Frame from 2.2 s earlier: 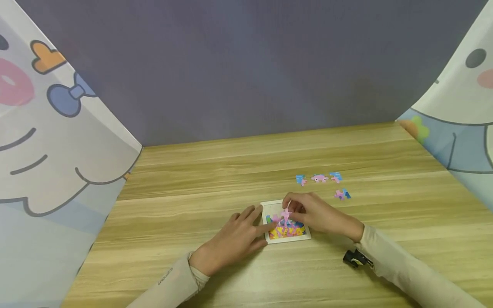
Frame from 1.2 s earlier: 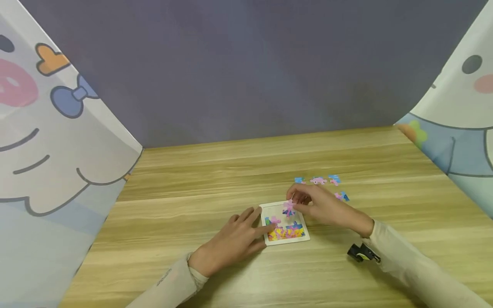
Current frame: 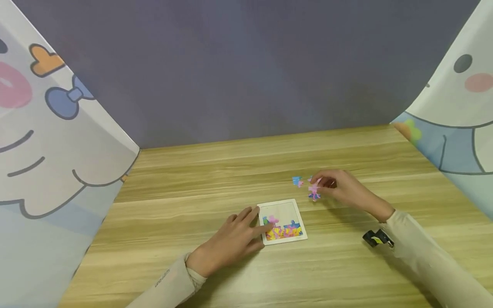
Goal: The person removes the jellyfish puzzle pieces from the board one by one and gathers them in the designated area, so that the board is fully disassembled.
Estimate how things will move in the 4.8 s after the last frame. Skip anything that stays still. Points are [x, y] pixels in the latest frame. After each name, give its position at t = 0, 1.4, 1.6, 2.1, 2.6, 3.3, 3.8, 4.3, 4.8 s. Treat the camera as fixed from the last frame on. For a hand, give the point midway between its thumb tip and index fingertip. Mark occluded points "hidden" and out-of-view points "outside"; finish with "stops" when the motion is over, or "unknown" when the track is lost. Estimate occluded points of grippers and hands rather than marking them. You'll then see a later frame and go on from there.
right hand: [317, 188] [322, 192] [321, 192] [321, 191] [323, 189] [306, 192] [271, 202] [265, 221] [269, 222]

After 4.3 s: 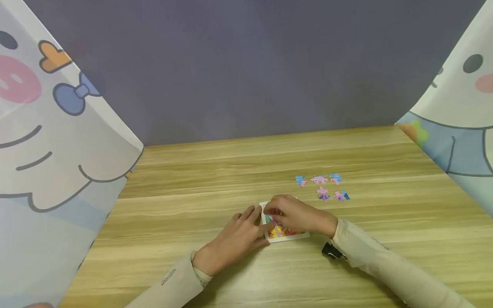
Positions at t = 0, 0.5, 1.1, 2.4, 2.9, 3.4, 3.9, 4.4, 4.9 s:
green and pink jigsaw piece: [272, 219] [272, 219] [273, 222] [273, 222] [273, 221] [273, 221] [272, 215] [278, 206] [292, 194]
right hand: [268, 220] [271, 221] [273, 222] [271, 222] [271, 220] [270, 221] [270, 215] [277, 206] [292, 195]

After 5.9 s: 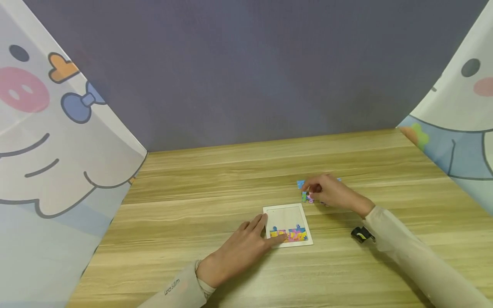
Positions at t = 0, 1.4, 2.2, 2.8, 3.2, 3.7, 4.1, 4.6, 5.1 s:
blue and yellow corner jigsaw piece: [301, 235] [301, 235] [301, 235] [300, 235] [299, 235] [300, 234] [299, 232] [302, 225] [325, 221]
right hand: [309, 197] [305, 196] [298, 231] [300, 239] [301, 238] [302, 236] [302, 234] [302, 224] [327, 220]

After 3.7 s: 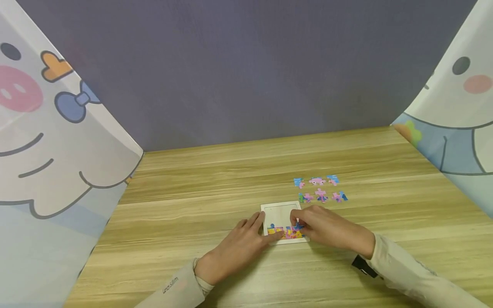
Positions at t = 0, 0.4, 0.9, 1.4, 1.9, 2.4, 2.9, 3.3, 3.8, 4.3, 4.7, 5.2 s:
blue and yellow corner jigsaw piece: [298, 231] [297, 228] [300, 221] [322, 217] [334, 216] [346, 215] stops
right hand: [300, 232] [300, 230] [300, 220] [324, 216] [338, 214] [349, 213] [352, 212] [351, 214] [350, 214] [350, 211] [332, 214] [286, 231]

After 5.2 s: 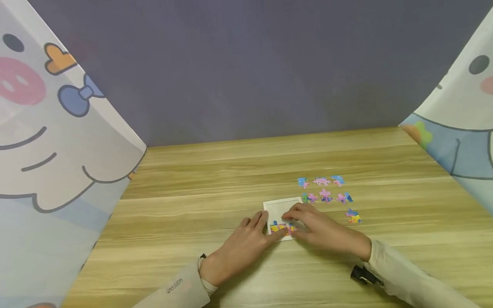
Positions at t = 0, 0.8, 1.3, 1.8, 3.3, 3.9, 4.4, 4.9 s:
yellow and pink edge jigsaw piece: [290, 228] [290, 230] [290, 229] [289, 230] [292, 229] [298, 221] [312, 213] [320, 209]
right hand: [289, 232] [289, 237] [290, 237] [291, 232] [293, 231] [301, 223] [314, 217] [322, 211]

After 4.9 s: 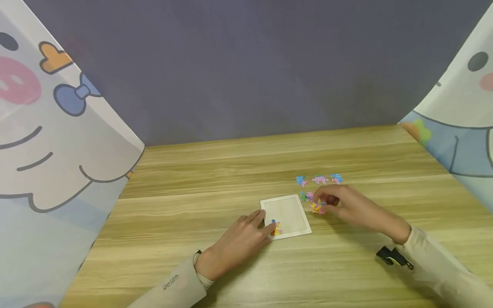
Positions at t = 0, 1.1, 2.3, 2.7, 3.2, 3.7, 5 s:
yellow and pink edge jigsaw piece: [318, 208] [327, 209] [327, 214] stops
right hand: [320, 210] [328, 211] [329, 214] [308, 216] [277, 229] stops

